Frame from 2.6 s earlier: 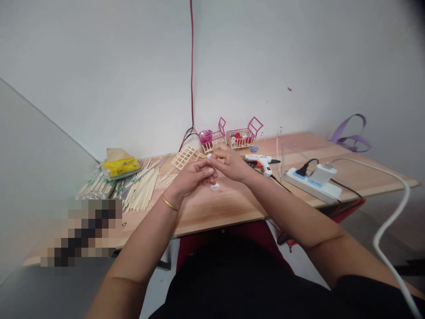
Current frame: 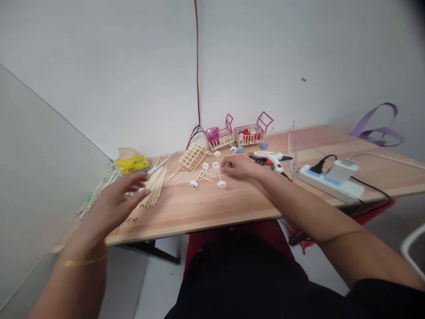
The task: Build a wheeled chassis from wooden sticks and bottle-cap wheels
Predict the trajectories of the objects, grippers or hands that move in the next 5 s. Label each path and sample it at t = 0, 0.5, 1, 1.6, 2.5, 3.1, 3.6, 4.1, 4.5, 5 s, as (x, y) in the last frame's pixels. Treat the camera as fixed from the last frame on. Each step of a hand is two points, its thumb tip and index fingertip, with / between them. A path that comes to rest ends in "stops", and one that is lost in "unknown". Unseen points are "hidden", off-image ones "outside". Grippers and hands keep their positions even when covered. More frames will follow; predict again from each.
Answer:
wheeled axle with wooden crossbar frame: (201, 176) (201, 176) (203, 174) (201, 165) (201, 168) (206, 166) (205, 170) (205, 169) (207, 166) (209, 169)
left hand: (150, 191)/(148, 179) (203, 173)/(204, 164) (202, 179)/(211, 170) (199, 172)/(200, 160) (202, 170)/(200, 162) (206, 170)/(205, 161) (210, 169)/(208, 164) (210, 171)/(208, 162) (214, 171)/(210, 161) (218, 171)/(213, 165)
right hand: (222, 170)/(223, 170) (219, 172)/(219, 171) (219, 191)/(217, 185) (222, 183)/(222, 180) (216, 179)/(219, 174) (217, 175)/(215, 164) (216, 174)/(213, 166) (216, 173)/(213, 161) (218, 166)/(215, 165) (216, 169)/(216, 170)

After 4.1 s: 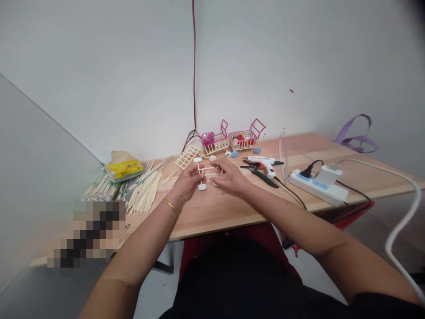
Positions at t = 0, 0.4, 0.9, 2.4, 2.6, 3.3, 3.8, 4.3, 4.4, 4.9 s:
plain stick axle with two white cap wheels: (215, 178) (215, 178) (215, 178) (215, 178) (215, 178) (218, 174) (226, 177) stops
wheeled axle with wooden crossbar frame: (202, 174) (204, 171) (206, 174) (198, 178) (195, 181) (199, 182) stops
left hand: (207, 175)/(204, 167) (210, 175)/(206, 166) (214, 176)/(209, 170) (202, 175)/(201, 169) (199, 176)/(199, 173) (165, 161)/(167, 163) (173, 183)/(174, 184) (175, 182)/(177, 182) (175, 185)/(176, 184) (180, 183)/(179, 181)
right hand: (212, 178)/(209, 166) (214, 171)/(211, 170) (213, 174)/(212, 175) (204, 180)/(202, 172) (203, 182)/(205, 181) (213, 173)/(211, 175) (218, 172)/(218, 174) (222, 162)/(223, 165) stops

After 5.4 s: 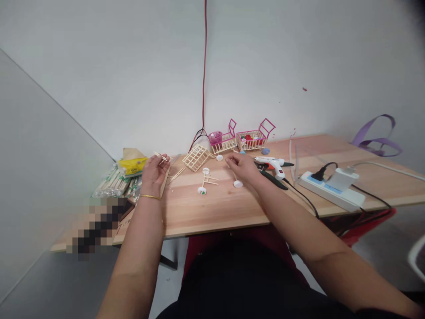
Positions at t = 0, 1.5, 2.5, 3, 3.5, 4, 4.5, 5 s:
short wooden stick: (160, 157) (181, 172) (187, 173) (211, 163) (210, 166) (216, 167) (219, 169) (212, 165)
short wooden stick: (162, 159) (193, 187) (188, 173) (212, 164) stops
short wooden stick: (163, 159) (191, 187) (191, 187) hidden hidden hidden hidden hidden
left hand: (164, 155)/(162, 159) (183, 188)/(181, 189) (189, 180)/(186, 179) (214, 165)/(209, 166) (216, 170)/(209, 171) (219, 173)/(216, 172) (222, 174)/(220, 175) (219, 168)/(216, 171)
right hand: (227, 160)/(227, 163) (227, 161)/(228, 165) (226, 160)/(226, 162) (214, 174)/(214, 165) (213, 176)/(214, 171) (215, 168)/(217, 169) (216, 167)/(219, 170) (216, 175)/(214, 164)

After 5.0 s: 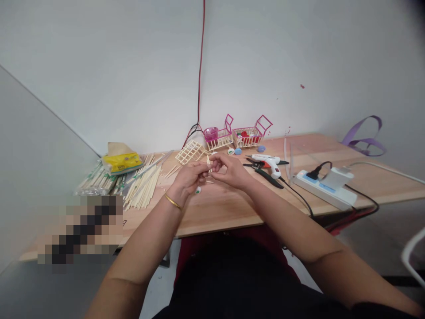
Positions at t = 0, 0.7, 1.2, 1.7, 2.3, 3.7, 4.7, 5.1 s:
dark green-handled cutters: (264, 173) (264, 173) (264, 173) (264, 173) (260, 166) (266, 155) (219, 165) (222, 167)
short wooden stick: (209, 163) (213, 167) (217, 170) (216, 169) (215, 165) stops
short wooden stick: (210, 164) (214, 168) (217, 171) (217, 171) (215, 166) stops
left hand: (216, 166)/(212, 169) (219, 170)/(214, 172) (220, 171)/(220, 173) (219, 171)/(219, 172) (221, 169)/(217, 170) (219, 167)/(215, 169) (219, 166)/(219, 166) (218, 166)/(219, 165)
right hand: (212, 174)/(210, 162) (214, 168)/(212, 166) (215, 165)/(216, 167) (214, 166)/(216, 168) (249, 169)/(253, 172) (262, 157)/(266, 160) (232, 170)/(225, 166) (230, 189)/(216, 173)

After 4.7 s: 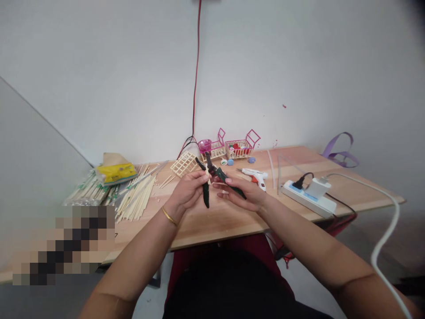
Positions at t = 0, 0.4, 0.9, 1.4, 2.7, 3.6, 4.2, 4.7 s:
dark green-handled cutters: (212, 176) (215, 178) (228, 180) (227, 183) (223, 181) (244, 180) (246, 184) (246, 184)
short wooden stick: (207, 174) (208, 174) (211, 178) hidden hidden (196, 169) (208, 172) (216, 176)
short wooden stick: (208, 175) (208, 175) hidden hidden hidden (197, 170) (206, 171) hidden
left hand: (212, 177)/(212, 177) (211, 177)/(212, 176) (215, 179)/(217, 180) (215, 183)/(220, 187) (213, 184)/(213, 187) (200, 174)/(196, 172) (209, 177)/(205, 174) (215, 180)/(214, 181)
right hand: (224, 181)/(218, 177) (222, 199)/(210, 183) (237, 200)/(228, 171) (238, 200)/(228, 171) (233, 195)/(226, 178) (241, 187)/(247, 173) (223, 175)/(221, 171) (220, 176)/(219, 176)

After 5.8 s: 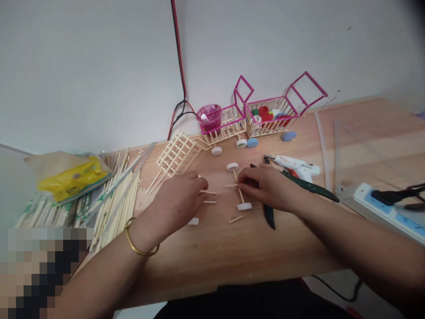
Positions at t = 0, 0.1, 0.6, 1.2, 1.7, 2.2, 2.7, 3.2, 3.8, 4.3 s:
plain stick axle with two white cap wheels: (238, 186) (238, 186) (233, 197) (231, 194) (230, 195) (230, 195) (230, 195) (230, 195) (222, 198) (221, 197)
short wooden stick: (232, 186) (231, 187) (226, 195) (225, 192) (223, 195) (234, 185) (236, 189) (220, 194) (214, 196) (214, 196)
left hand: (203, 192)/(203, 193) (206, 193)/(204, 196) (205, 190)/(201, 195) (211, 191)/(208, 194) (199, 179)/(196, 182) (200, 194)/(196, 200) (204, 196)/(200, 201) (208, 196)/(206, 201) (209, 196)/(208, 200) (210, 196)/(210, 198)
right hand: (242, 187)/(242, 188) (241, 187)/(241, 189) (237, 196)/(237, 198) (234, 195)/(233, 196) (234, 196)/(234, 198) (246, 185)/(242, 186) (240, 193)/(232, 189) (229, 200)/(224, 200) (224, 201)/(218, 202) (222, 202)/(217, 201)

